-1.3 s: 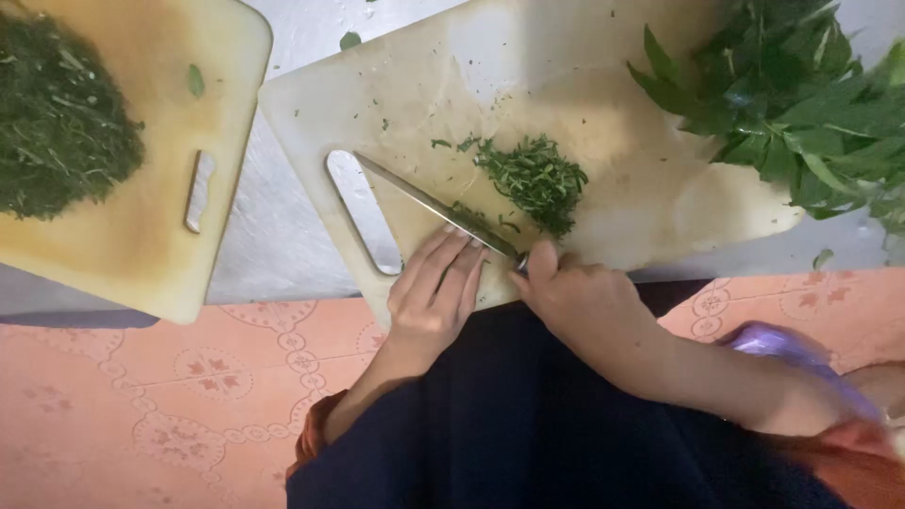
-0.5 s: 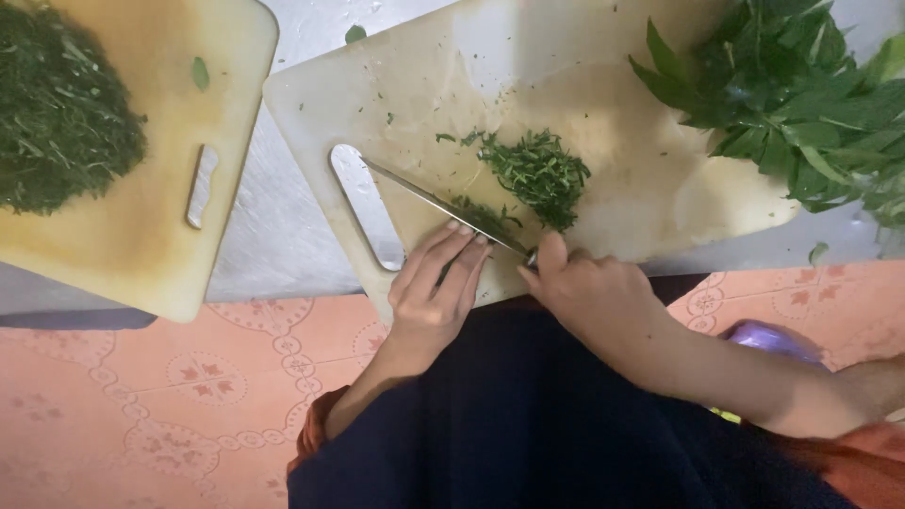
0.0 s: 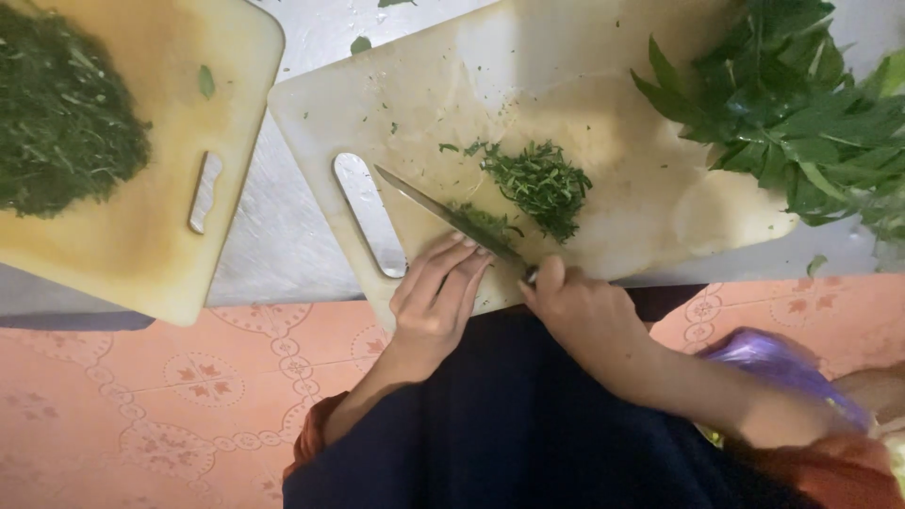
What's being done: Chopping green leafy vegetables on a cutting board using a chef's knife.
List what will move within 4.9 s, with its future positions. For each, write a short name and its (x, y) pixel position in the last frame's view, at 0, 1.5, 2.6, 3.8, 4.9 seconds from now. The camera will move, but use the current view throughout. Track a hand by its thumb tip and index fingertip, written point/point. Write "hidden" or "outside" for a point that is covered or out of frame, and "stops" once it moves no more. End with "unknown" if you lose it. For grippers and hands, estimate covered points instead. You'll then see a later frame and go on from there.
chef's knife: (467, 226) (484, 242) (443, 221) (497, 215) (504, 229)
small rolled bunch of green leaves: (470, 238) (471, 245) (467, 254) (466, 262) (476, 262)
left hand: (488, 248)/(487, 251) (493, 255)/(486, 260) (484, 259)/(482, 263) (484, 271)/(479, 272) (493, 271)/(485, 274)
right hand: (511, 285)/(562, 288) (541, 309)/(590, 296) (498, 276)/(540, 285) (541, 283)/(586, 277) (557, 305)/(585, 280)

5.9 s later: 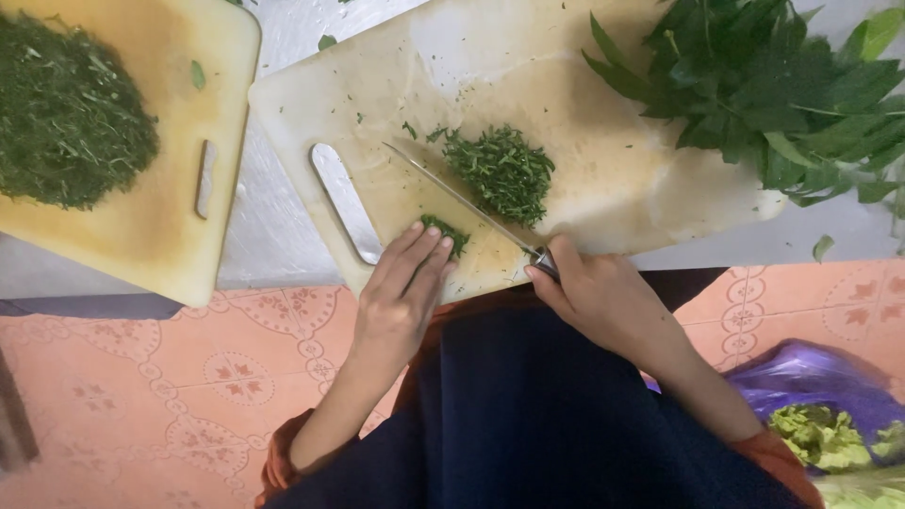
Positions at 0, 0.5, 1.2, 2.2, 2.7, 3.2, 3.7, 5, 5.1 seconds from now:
chef's knife: (474, 209) (473, 212) (479, 208) (474, 234) (452, 213) (486, 227) (448, 193) (466, 212) (478, 230)
small rolled bunch of green leaves: (444, 235) (446, 228) (450, 220) (444, 215) (436, 208) (437, 213) (434, 214) stops
left hand: (455, 259)/(453, 243) (451, 240)/(456, 233) (465, 236)/(459, 234) (451, 224)/(445, 225) (446, 217)/(446, 217) (447, 222)/(443, 219) (444, 220)/(446, 222) (443, 220)/(445, 226) (439, 221)/(443, 229)
right hand: (529, 279)/(561, 268) (525, 280)/(559, 267) (528, 277)/(560, 267) (529, 296)/(562, 293) (501, 264)/(540, 272) (541, 291)/(583, 287) (500, 257)/(547, 250) (514, 282)/(566, 269) (513, 298)/(565, 299)

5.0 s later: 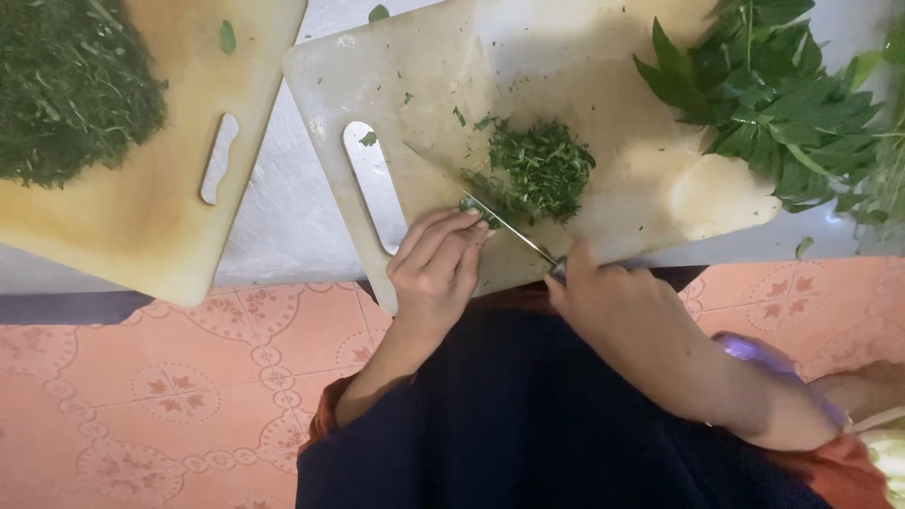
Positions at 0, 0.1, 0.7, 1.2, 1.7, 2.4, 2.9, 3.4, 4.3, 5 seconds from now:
chef's knife: (492, 213) (502, 232) (490, 229) (469, 195) (533, 189) (501, 200) (495, 189) (512, 233) (522, 248) (510, 200)
small rolled bunch of green leaves: (475, 213) (470, 214) (470, 223) (468, 231) (470, 237) (469, 230) stops
left hand: (485, 220)/(487, 228) (482, 221)/(486, 230) (481, 231)/(487, 239) (475, 239)/(476, 243) (477, 248)/(475, 255) (475, 241)/(472, 250) (471, 238)/(470, 251) (472, 239)/(474, 249) (471, 240)/(472, 253) (479, 241)/(475, 241)
right hand: (541, 286)/(594, 274) (539, 302)/(591, 304) (528, 293)/(581, 292) (513, 259)/(556, 246) (579, 261)/(613, 256) (547, 261)/(592, 269) (544, 254)/(580, 240) (552, 297)/(583, 291) (561, 316)/(589, 308) (551, 276)/(579, 259)

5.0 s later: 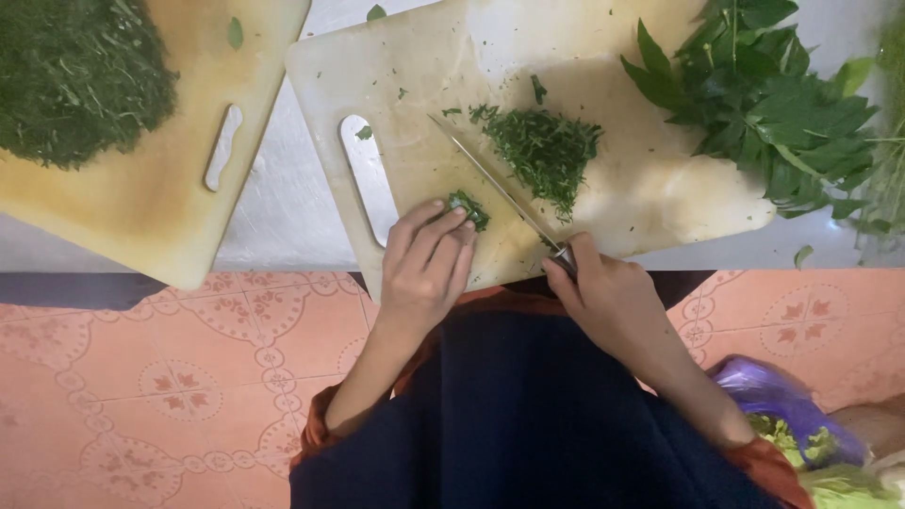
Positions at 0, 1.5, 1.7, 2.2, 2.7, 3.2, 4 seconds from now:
chef's knife: (506, 194) (490, 221) (485, 220) (487, 219) (454, 173) (511, 226) (475, 192)
small rolled bunch of green leaves: (467, 212) (496, 181) (496, 180) (493, 178) (489, 185) stops
left hand: (473, 225)/(470, 225) (505, 201)/(493, 205) (503, 197)/(494, 205) (499, 193)/(493, 201) (503, 187)/(508, 195) (494, 184)/(497, 201) (493, 188)/(495, 209)
right hand: (546, 268)/(573, 253) (533, 277)/(572, 286) (530, 276)/(563, 286) (538, 275)/(571, 283) (507, 236)/(545, 228) (547, 297)/(598, 294) (514, 254)/(556, 266)

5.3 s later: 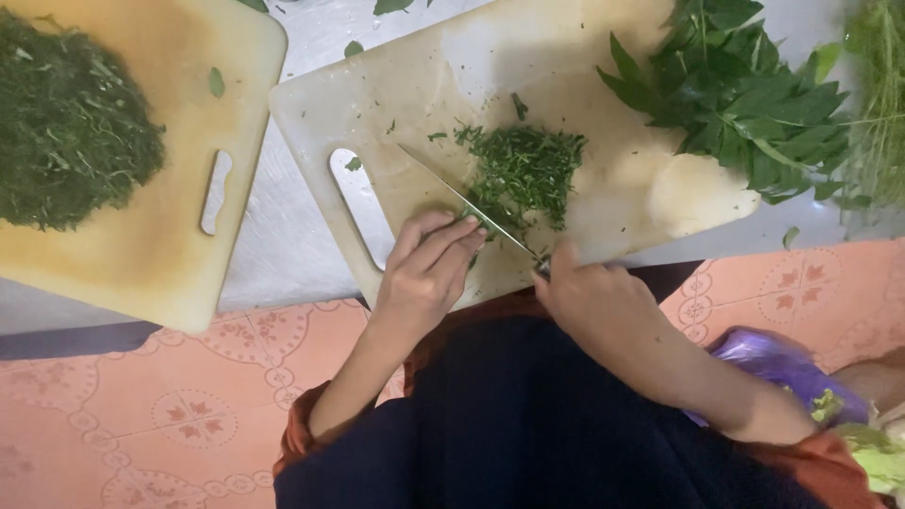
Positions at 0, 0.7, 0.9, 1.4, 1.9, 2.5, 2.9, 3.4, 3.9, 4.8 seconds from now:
chef's knife: (482, 216) (463, 197) (464, 190) (479, 193) (465, 197) (468, 194) (464, 203) (484, 225) (477, 224) (486, 232)
right hand: (524, 278)/(573, 269) (513, 254)/(560, 248) (521, 252)/(564, 239) (533, 262)/(576, 254) (512, 261)/(556, 262) (524, 258)/(562, 248) (514, 263)/(558, 260) (544, 280)/(588, 287) (535, 288)/(576, 276) (543, 294)/(583, 292)

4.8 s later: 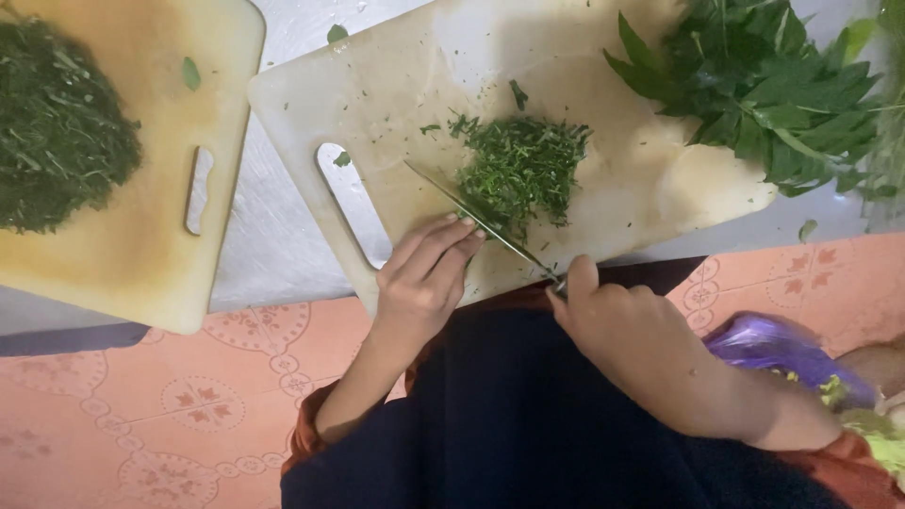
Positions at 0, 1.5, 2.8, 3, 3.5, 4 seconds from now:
chef's knife: (491, 230) (447, 203) (438, 201) (466, 207) (516, 152) (508, 97)
small rolled bunch of green leaves: (471, 225) (460, 240) (466, 245) (468, 239) (465, 233) (461, 231)
right hand: (550, 294)/(592, 293) (503, 259)/(549, 264) (500, 257)/(537, 248) (525, 260)/(559, 238) (552, 244)/(590, 221) (528, 199)/(578, 189)

